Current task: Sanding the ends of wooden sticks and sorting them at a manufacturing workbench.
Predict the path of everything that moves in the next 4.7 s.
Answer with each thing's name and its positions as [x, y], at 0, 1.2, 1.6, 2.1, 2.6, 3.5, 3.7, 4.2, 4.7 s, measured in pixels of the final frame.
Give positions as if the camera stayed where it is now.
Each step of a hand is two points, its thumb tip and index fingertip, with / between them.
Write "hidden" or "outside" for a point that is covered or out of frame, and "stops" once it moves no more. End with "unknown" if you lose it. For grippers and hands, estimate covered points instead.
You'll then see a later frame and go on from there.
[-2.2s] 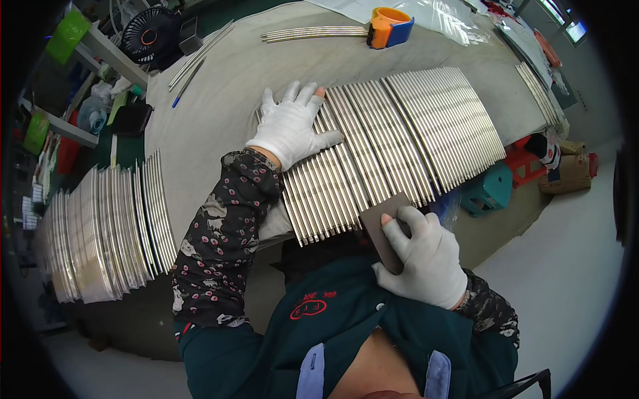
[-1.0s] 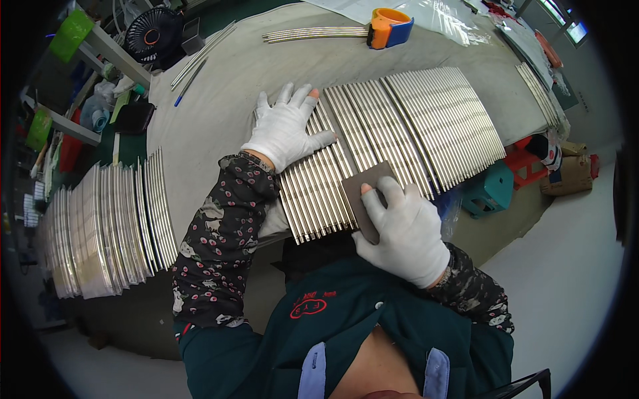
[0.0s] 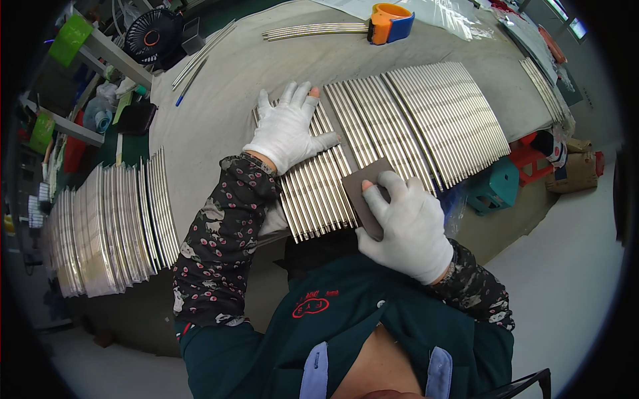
brown sanding block: [370, 195] [382, 227] [374, 205] [394, 231] [388, 228] [376, 216] [423, 210] [489, 118] [427, 173]
left hand: [337, 141]/[311, 92] [333, 141]/[308, 94] [334, 141]/[307, 93] [340, 132]/[314, 82] [335, 146]/[309, 93] [333, 144]/[309, 93] [329, 146]/[305, 94] [349, 128]/[326, 86] unknown
right hand: [370, 233]/[370, 187] [378, 263]/[382, 220] [373, 242]/[372, 199] [390, 270]/[392, 225] [386, 266]/[385, 221] [377, 255]/[374, 213] [425, 250]/[424, 204] [486, 132]/[497, 111] [427, 204]/[432, 166]

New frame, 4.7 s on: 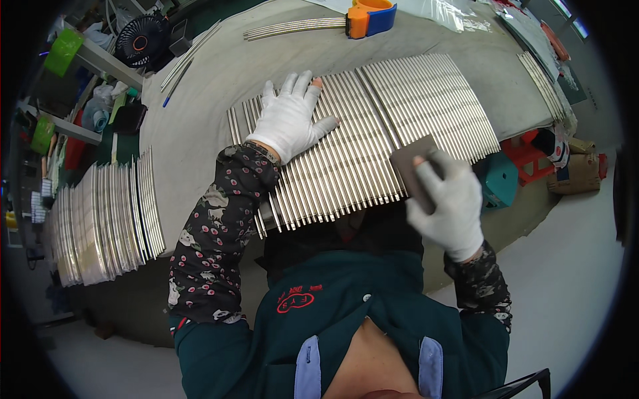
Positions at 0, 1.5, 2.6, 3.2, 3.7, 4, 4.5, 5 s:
brown sanding block: [417, 170] [505, 99] stops
right hand: [417, 200]/[422, 162] [455, 104]/[463, 80] [339, 136]/[335, 92] [325, 267]/[285, 218] [389, 208]/[394, 150] [357, 241]/[348, 178] [421, 194]/[439, 141] [386, 232]/[386, 176]

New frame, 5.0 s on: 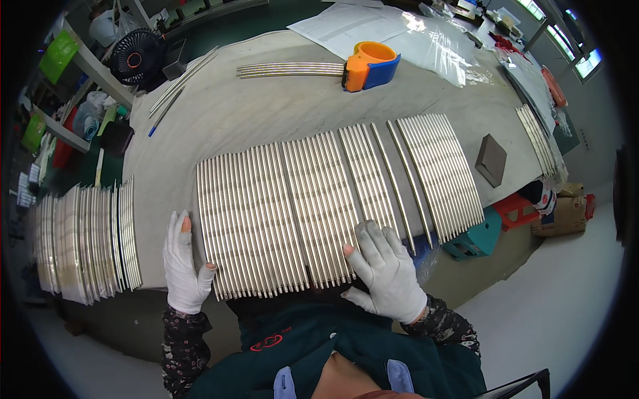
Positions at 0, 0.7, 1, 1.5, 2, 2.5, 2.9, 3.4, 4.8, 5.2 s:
row of shiny rods: [334, 205] [340, 201] [345, 200] [345, 201] [346, 203] [343, 202] [345, 201] [350, 200] [334, 205] [333, 205]
left hand: [217, 267]/[183, 214] [209, 268]/[175, 219] [210, 267]/[176, 219] [205, 264]/[173, 221] stops
right hand: [342, 297]/[348, 243] [383, 267]/[406, 219] [376, 292]/[388, 235] [428, 243]/[447, 201] [446, 229]/[463, 193] [425, 246]/[436, 202] [433, 239]/[445, 198] [411, 269]/[424, 212] [383, 282]/[392, 240] [335, 313]/[329, 272]

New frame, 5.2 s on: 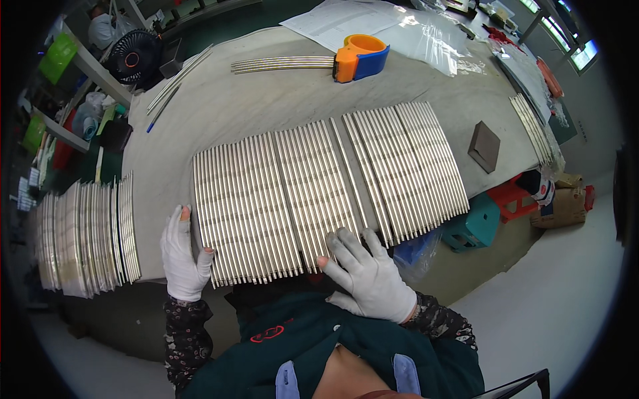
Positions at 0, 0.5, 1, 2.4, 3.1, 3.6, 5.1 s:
left hand: [213, 248]/[181, 207] [218, 249]/[184, 209] [233, 256]/[201, 207] [330, 298]/[330, 241] [326, 297]/[327, 241] [329, 297]/[332, 240] [326, 293]/[339, 254]
right hand: [330, 302]/[322, 259] [342, 292]/[335, 253] [332, 294]/[326, 253] [349, 288]/[342, 252] [350, 288]/[343, 252] [353, 284]/[348, 249] [328, 264]/[330, 227]

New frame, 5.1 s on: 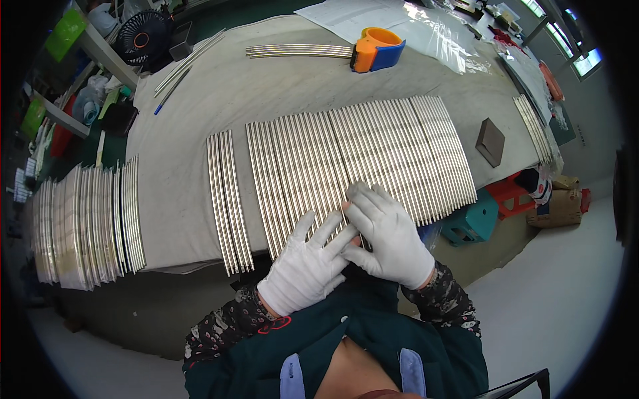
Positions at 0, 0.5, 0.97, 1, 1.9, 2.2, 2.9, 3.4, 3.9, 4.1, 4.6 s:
orange and blue tape dispenser: [377, 50] [377, 50] [377, 50] [377, 50] [377, 50] [377, 50] [377, 50] [377, 50] [377, 50] [374, 50] [416, 53]
single shiny rod: hidden hidden hidden hidden hidden hidden hidden [379, 100] [304, 67] stops
left hand: [340, 279]/[355, 240] [324, 285]/[342, 243] [328, 284]/[349, 243] [327, 285]/[350, 242] [332, 283]/[353, 243] [332, 283]/[353, 241] [332, 281]/[352, 240] [336, 283]/[354, 245] [340, 280]/[355, 248] [341, 274]/[354, 252] [344, 274]/[350, 257]
right hand: [347, 249]/[351, 212] [342, 274]/[348, 218] [363, 264]/[370, 219] [364, 264]/[371, 219] [373, 234]/[374, 225] [373, 238]/[374, 229] [373, 239]/[374, 232] [454, 127]/[438, 118] [357, 81]/[356, 73] [396, 58]/[392, 35] [419, 66]/[423, 54]

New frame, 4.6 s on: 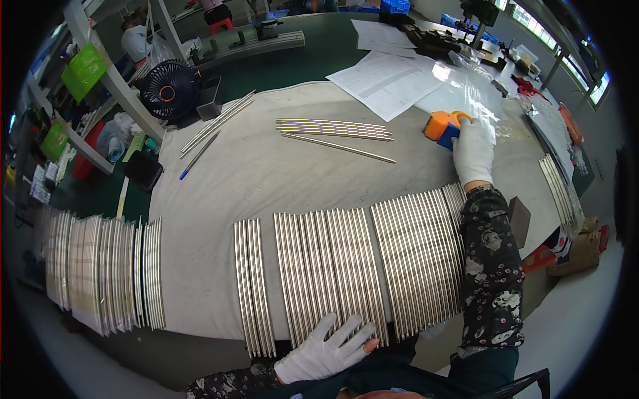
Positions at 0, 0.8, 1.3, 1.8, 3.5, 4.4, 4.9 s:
row of shiny rods: [357, 274] [357, 274] [357, 274] [357, 274] [351, 275] [338, 264] [335, 279]
left hand: [361, 355]/[368, 341] [366, 357]/[372, 344] [367, 354]/[372, 343] [358, 351]/[375, 334] [283, 352]/[265, 319] [306, 349]/[302, 314] [306, 359]/[299, 317]
right hand: [450, 140]/[455, 127] [394, 167]/[398, 164] [393, 151]/[398, 149] [390, 320]/[394, 270] [298, 365]/[278, 335] [340, 348]/[315, 318] [315, 368]/[280, 339]

